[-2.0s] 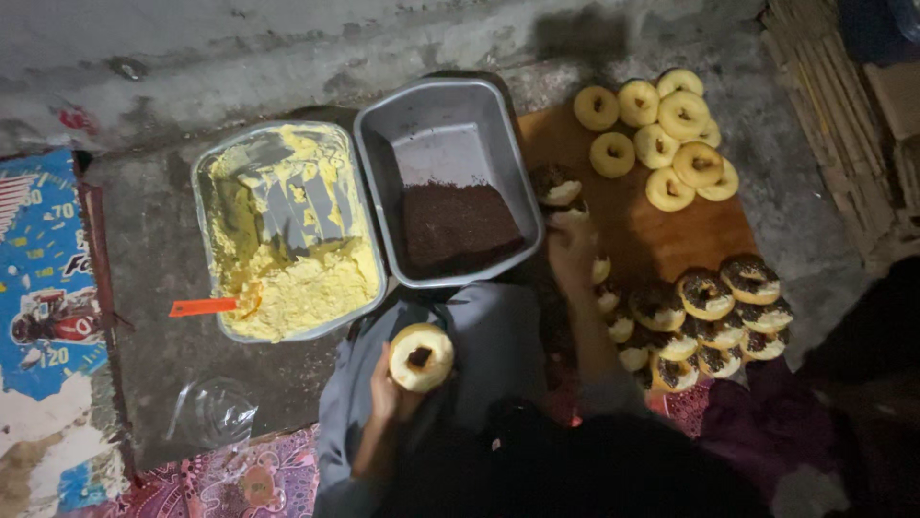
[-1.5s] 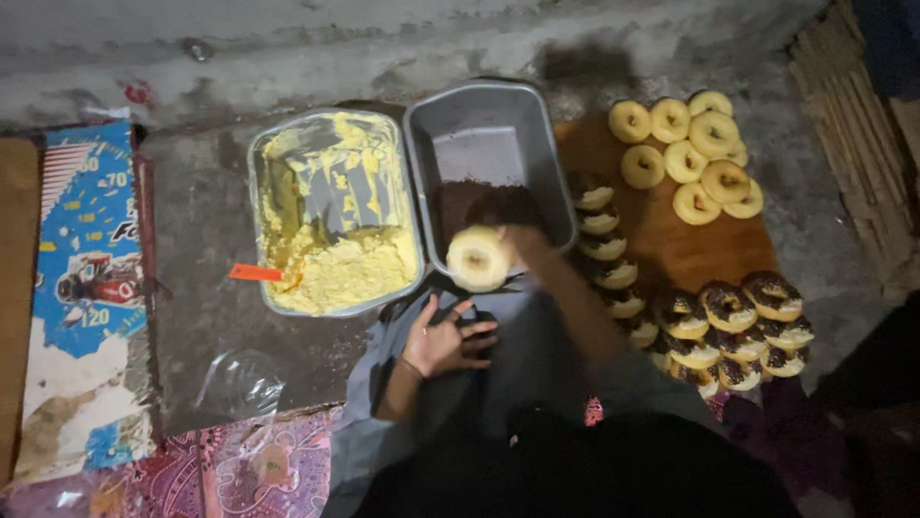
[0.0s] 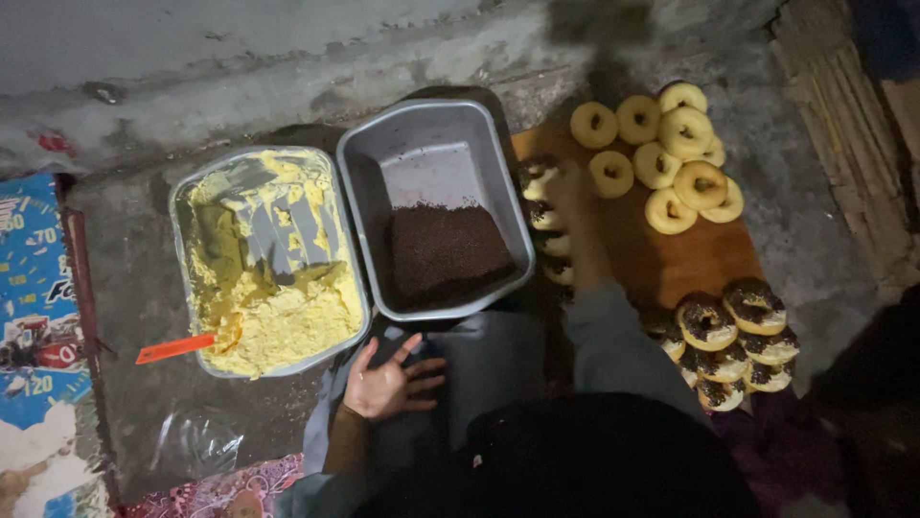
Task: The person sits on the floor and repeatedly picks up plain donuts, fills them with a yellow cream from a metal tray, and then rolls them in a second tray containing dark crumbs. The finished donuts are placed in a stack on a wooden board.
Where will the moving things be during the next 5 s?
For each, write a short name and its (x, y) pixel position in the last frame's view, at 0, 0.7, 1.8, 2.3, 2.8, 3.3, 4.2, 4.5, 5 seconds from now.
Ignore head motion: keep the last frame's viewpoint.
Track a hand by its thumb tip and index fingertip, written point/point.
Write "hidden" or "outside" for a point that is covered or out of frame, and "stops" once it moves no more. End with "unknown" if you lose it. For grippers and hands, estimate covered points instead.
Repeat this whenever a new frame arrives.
ring donut: (611, 174) (611, 174) (614, 172) (625, 216) (640, 240) (640, 240) (656, 233) (662, 231) (512, 381)
ring donut: (700, 186) (700, 186) (700, 186) (700, 186) (700, 186) (700, 186) (705, 175) (676, 215) (426, 359)
left hand: (372, 339)/(421, 337) (370, 338)/(418, 335) (371, 342)/(418, 339) (370, 342)/(418, 335) (373, 336)/(418, 332) (372, 341)/(419, 334) (380, 341)/(427, 333) (385, 345)/(432, 336) (421, 379)/(429, 354)
right hand: (553, 167)/(560, 165) (535, 227)/(574, 174) (595, 178)/(637, 162) (597, 220)/(628, 207) (546, 208)/(584, 177) (521, 191)/(553, 151) (700, 170)/(749, 172) (667, 219)/(702, 212) (546, 397)/(534, 348)

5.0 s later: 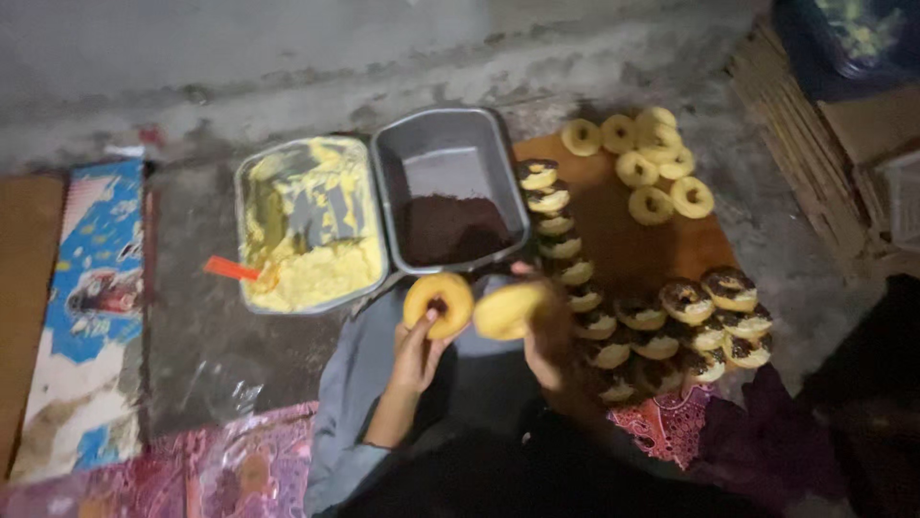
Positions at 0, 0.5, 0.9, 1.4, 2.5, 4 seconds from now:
ring donut: (510, 309) (456, 270) (340, 343) (262, 399) (289, 283) (328, 355)
ring donut: (437, 305) (410, 390) (316, 442) (223, 389) (261, 376) (313, 362)
left hand: (433, 314)/(440, 300) (413, 396)/(423, 358) (320, 426)/(351, 375) (230, 395)/(267, 362) (242, 384)/(270, 358) (309, 347)/(327, 328)
right hand: (537, 309)/(528, 274) (466, 271)/(475, 244) (378, 318)/(348, 301) (290, 406)/(273, 373) (303, 308)/(284, 297) (353, 388)/(347, 357)

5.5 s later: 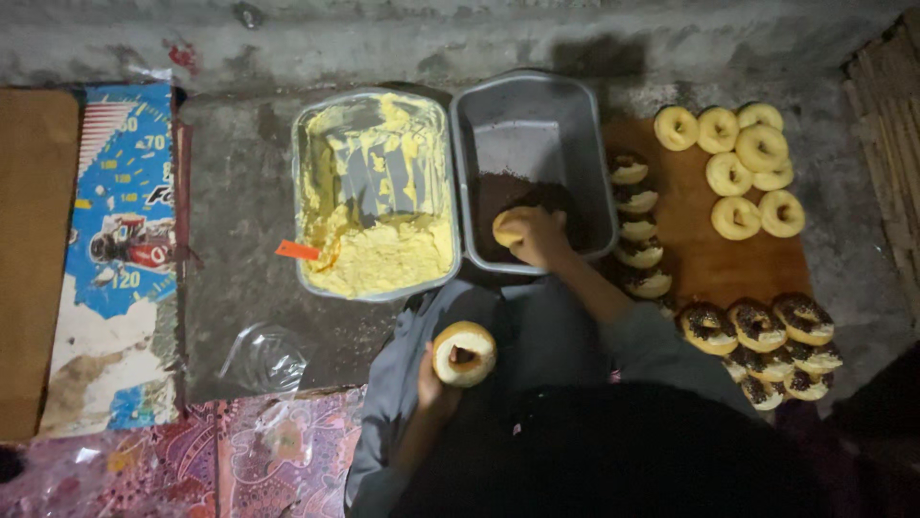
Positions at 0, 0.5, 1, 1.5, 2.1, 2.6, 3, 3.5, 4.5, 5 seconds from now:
ring donut: (513, 227) (650, 190) (619, 143) stops
ring donut: (463, 354) (452, 355) (450, 360) (498, 341) (519, 233) (669, 265) (710, 287) (696, 294) stops
left hand: (427, 346)/(457, 340) (415, 343)/(442, 343) (412, 349)/(443, 342) (470, 307)/(497, 315) (467, 280)/(502, 287) (461, 276)/(499, 283) (467, 273)/(507, 280) (463, 269)/(503, 274) (457, 277)/(495, 282) (458, 279)/(496, 282)
right hand: (517, 229)/(514, 216) (682, 196)/(668, 188) (632, 127)/(629, 127) (511, 297)/(490, 294) (514, 239)/(508, 230) (698, 268)/(694, 265) (734, 290)/(742, 285) (723, 295)/(730, 292) (623, 139)/(636, 125) (666, 160)/(692, 144)

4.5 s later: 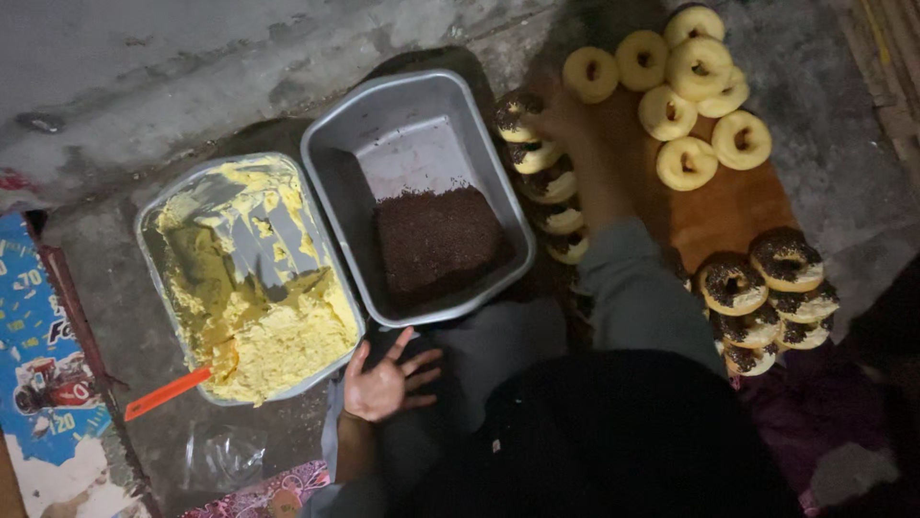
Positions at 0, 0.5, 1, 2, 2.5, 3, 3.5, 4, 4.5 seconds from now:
ring donut: (589, 75) (603, 86) (654, 173) (309, 485) (241, 463) (265, 430) (258, 445) (298, 446) (326, 454)
ring donut: (686, 163) (686, 163) (703, 171) (341, 450) (232, 338) (252, 343) (265, 352) (313, 437) (365, 435)
left hand: (363, 342)/(412, 329) (366, 342)/(413, 330) (377, 337)/(421, 323) (289, 470)/(324, 425) (228, 463)/(248, 421) (252, 431)/(266, 398) (247, 447)/(260, 409) (281, 434)/(303, 401) (321, 445)/(341, 405)
right hand: (529, 108)/(542, 84) (590, 116)/(617, 86) (639, 197)/(668, 162) (343, 468)/(331, 454) (250, 363)/(232, 354) (265, 376)/(242, 371) (273, 379)/(244, 371) (336, 463)/(305, 451) (379, 459)/(371, 441)

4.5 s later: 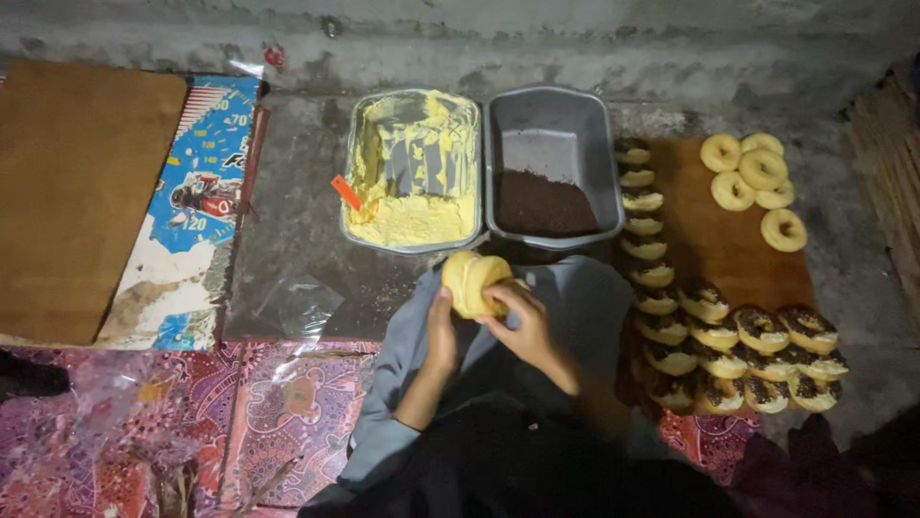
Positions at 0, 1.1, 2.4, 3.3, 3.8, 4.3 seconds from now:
ring donut: (460, 279) (484, 310) (466, 310) (497, 314) (494, 308) (547, 213)
ring donut: (486, 285) (539, 212) (691, 276) (691, 286) stops
left hand: (442, 288)/(460, 274) (454, 298)/(480, 293) (443, 292)/(471, 290) (476, 281)/(495, 284) (473, 270)/(508, 281) (467, 258)/(505, 266)
right hand: (486, 311)/(493, 286) (531, 208)/(534, 194) (712, 272)/(712, 268) (525, 288)/(515, 289) (505, 274)/(494, 275) (541, 209)/(547, 197)

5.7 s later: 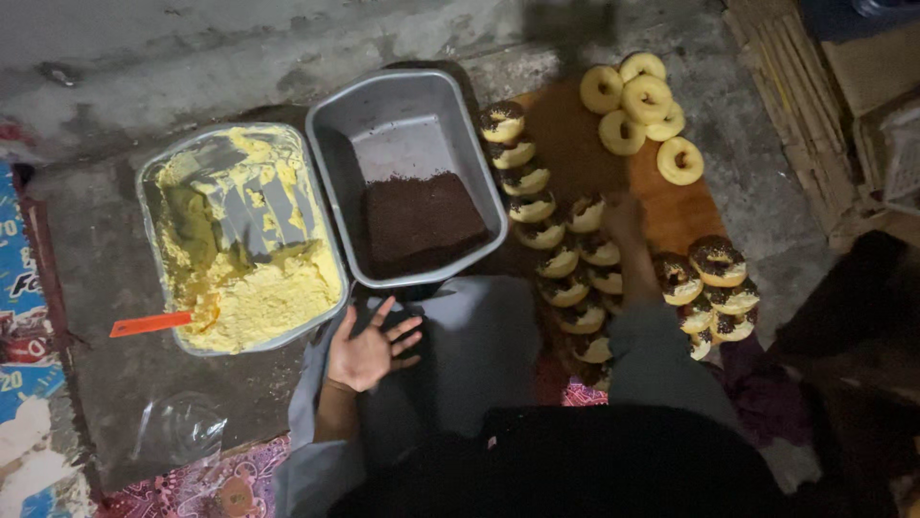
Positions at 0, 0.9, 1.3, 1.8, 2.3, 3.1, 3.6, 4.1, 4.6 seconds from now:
ring donut: (647, 98) (653, 86) (649, 96) (620, 181) (606, 187) (401, 330) (286, 379) (266, 358) (276, 349)
ring donut: (680, 161) (680, 161) (680, 161) (674, 152) (652, 182) (457, 277) (274, 394) (251, 288) (240, 321)
left hand: (351, 309)/(394, 302) (533, 276)/(524, 273) (530, 265)/(524, 267) (529, 268)/(519, 267) (519, 272)/(509, 272) (397, 338)/(389, 328) (240, 403)/(275, 365) (203, 396)/(233, 356) (216, 383)/(239, 346)
right hand: (604, 198)/(606, 194) (631, 116)/(645, 110) (631, 112)/(644, 104) (647, 139)/(658, 126) (618, 191)/(629, 173) (464, 288)/(477, 270) (280, 434)/(252, 412) (238, 330)/(219, 313) (240, 359)/(218, 345)

